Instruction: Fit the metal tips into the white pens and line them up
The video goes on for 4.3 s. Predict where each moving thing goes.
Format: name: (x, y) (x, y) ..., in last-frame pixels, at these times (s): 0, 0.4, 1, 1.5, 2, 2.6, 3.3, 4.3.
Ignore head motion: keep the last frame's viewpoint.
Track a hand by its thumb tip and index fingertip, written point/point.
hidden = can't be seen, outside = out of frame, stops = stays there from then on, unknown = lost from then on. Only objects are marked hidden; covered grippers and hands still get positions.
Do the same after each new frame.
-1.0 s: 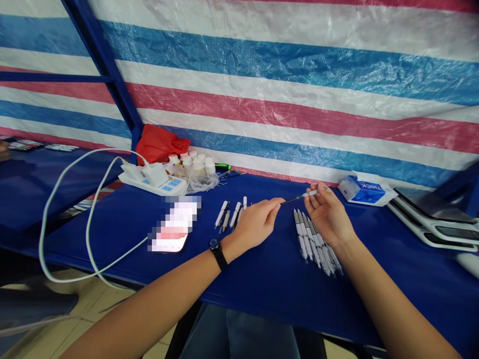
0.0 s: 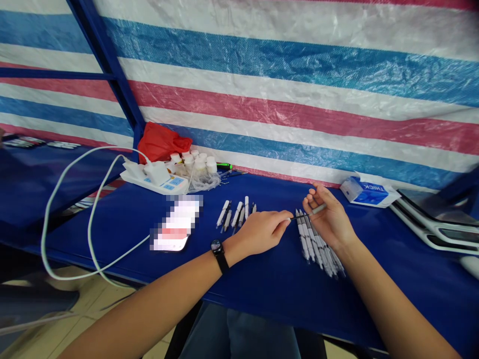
white pen barrel: (278, 208) (278, 206) (278, 203) (279, 208) (261, 238) (260, 238) hidden hidden
grey pen tip section: (318, 208) (300, 202) hidden hidden hidden (301, 200) (312, 195) hidden
thin ink refill: (294, 216) (289, 206) (290, 197) (299, 197) (288, 217) (281, 226) (281, 226) hidden
left hand: (286, 221)/(293, 219) (282, 211)/(288, 210) (278, 205)/(283, 204) (280, 209)/(284, 207) (267, 209)/(273, 208) (266, 207)/(266, 209) (276, 224)/(276, 224) (283, 222)/(277, 226)
right hand: (313, 184)/(315, 185) (302, 190)/(302, 182) (304, 196)/(304, 191) (293, 196)/(292, 198) (280, 204)/(291, 219) (296, 203)/(294, 186) (303, 192)/(299, 185) (295, 219)/(305, 226)

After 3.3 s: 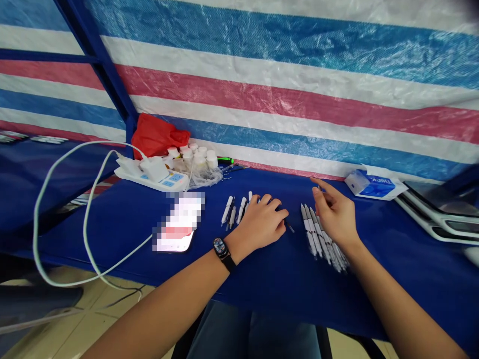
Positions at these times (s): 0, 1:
right hand: (313, 188)/(307, 180) (302, 215)/(312, 221)

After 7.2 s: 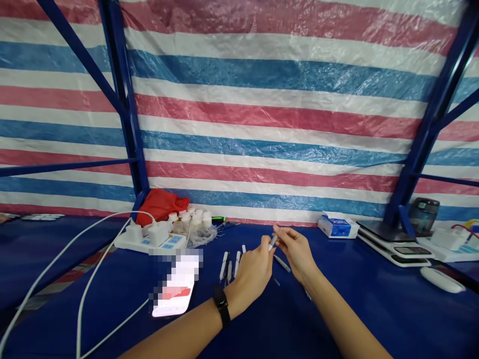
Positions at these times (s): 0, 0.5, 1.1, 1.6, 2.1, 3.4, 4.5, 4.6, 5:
white pen barrel: (271, 244) (267, 245) (265, 240) (262, 246) (263, 248) (262, 248) (257, 247) (258, 248) (256, 287)
grey pen tip section: (275, 235) (272, 237) (270, 232) (267, 235) (270, 237) (298, 231) (274, 248) (272, 251) (272, 253)
thin ink refill: hidden hidden hidden hidden hidden (270, 235) (270, 259) (268, 263) (268, 281)
left hand: (269, 249)/(270, 246) (268, 246)/(267, 255) (266, 241)/(269, 251) (266, 243)/(267, 250) (268, 243)/(268, 250) (265, 242)/(270, 248) (260, 245)/(264, 236) (261, 247)/(265, 237) (255, 253)/(266, 244)
right hand: (274, 225)/(277, 234) (269, 232)/(272, 235) (268, 232)/(266, 224) (268, 231)/(269, 220) (267, 232)/(270, 225) (296, 217)/(300, 224) (267, 245)/(266, 253) (267, 249)/(265, 259) (269, 254)/(270, 262)

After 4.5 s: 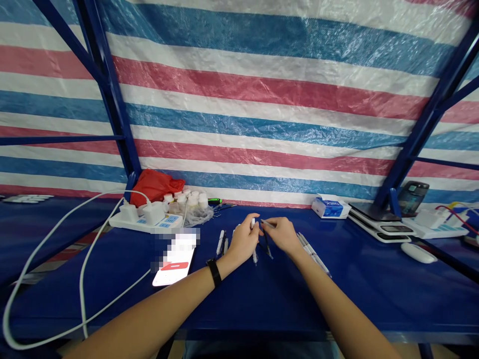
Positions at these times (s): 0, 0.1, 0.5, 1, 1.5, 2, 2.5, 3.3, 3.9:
white pen barrel: (253, 225) (253, 227) (250, 260) (248, 269) stops
grey pen tip section: (269, 224) (268, 228) (267, 230) (270, 235) (274, 240) (274, 240) (274, 240) hidden hidden
thin ink refill: (265, 236) (263, 240) (262, 255) (262, 255) (262, 255) (262, 255) (262, 255) hidden hidden
left hand: (255, 224)/(260, 216) (256, 226)/(261, 217) (251, 231)/(261, 223) (258, 235)/(256, 237) (258, 237)/(254, 246) (265, 225)/(265, 226) (262, 220)/(257, 231) (265, 217)/(259, 237) (265, 216)/(259, 237)
right hand: (263, 224)/(261, 231) (262, 227)/(260, 236) (264, 233)/(264, 239) (279, 227)/(279, 226) (279, 228)/(280, 229) (277, 203)/(281, 211) (267, 210)/(273, 216) (271, 207)/(267, 198) (269, 207)/(270, 198)

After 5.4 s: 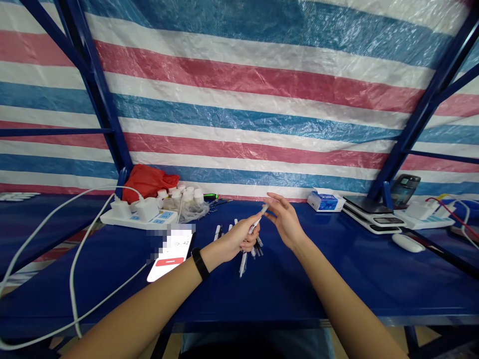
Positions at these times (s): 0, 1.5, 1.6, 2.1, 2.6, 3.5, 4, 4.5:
white pen barrel: (254, 224) (254, 226) (254, 226) (255, 225) (253, 223) hidden hidden (246, 208)
grey pen tip section: (265, 207) (266, 206) (266, 206) (268, 205) (289, 197) hidden hidden hidden
thin ink refill: hidden hidden hidden hidden (265, 207) (275, 204) (254, 225) (254, 235)
left hand: (262, 210)/(256, 232) (263, 213)/(256, 233) (262, 213)/(255, 233) (262, 214)/(255, 233) (258, 217)/(249, 232) (254, 208)/(246, 227) (248, 203)/(242, 223) (248, 210)/(246, 219)
right hand: (267, 199)/(268, 195) (261, 204)/(264, 198) (261, 205)/(264, 197) (267, 201)/(270, 190) (283, 193)/(286, 191) (276, 193)/(278, 200) (247, 226)/(244, 231) (242, 240)/(242, 244)

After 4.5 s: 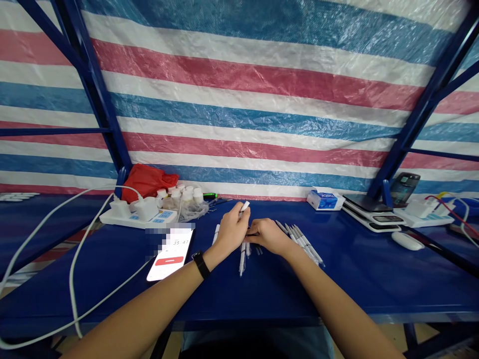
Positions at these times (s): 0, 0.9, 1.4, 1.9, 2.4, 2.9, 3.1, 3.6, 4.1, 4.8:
white pen barrel: (245, 207) (249, 220) (250, 221) (249, 221) (249, 228) (257, 289) (257, 289) (271, 270) (264, 239) (264, 239)
left hand: (247, 209)/(245, 218) (253, 208)/(256, 218) (258, 207)/(250, 218) (250, 209)/(247, 208) (247, 210)/(251, 213) (246, 211)/(249, 214) (245, 211)/(250, 213) (235, 248)/(248, 248) (236, 242)/(241, 248) (247, 232)/(250, 239)
right hand: (241, 239)/(241, 243) (272, 225)/(260, 219) (264, 238)/(251, 232) (254, 229)/(245, 229) (248, 231)/(243, 212) (249, 235)/(243, 212) (249, 232)/(249, 220) (273, 276)/(273, 276) (279, 223)/(280, 227) (285, 238)/(287, 243)

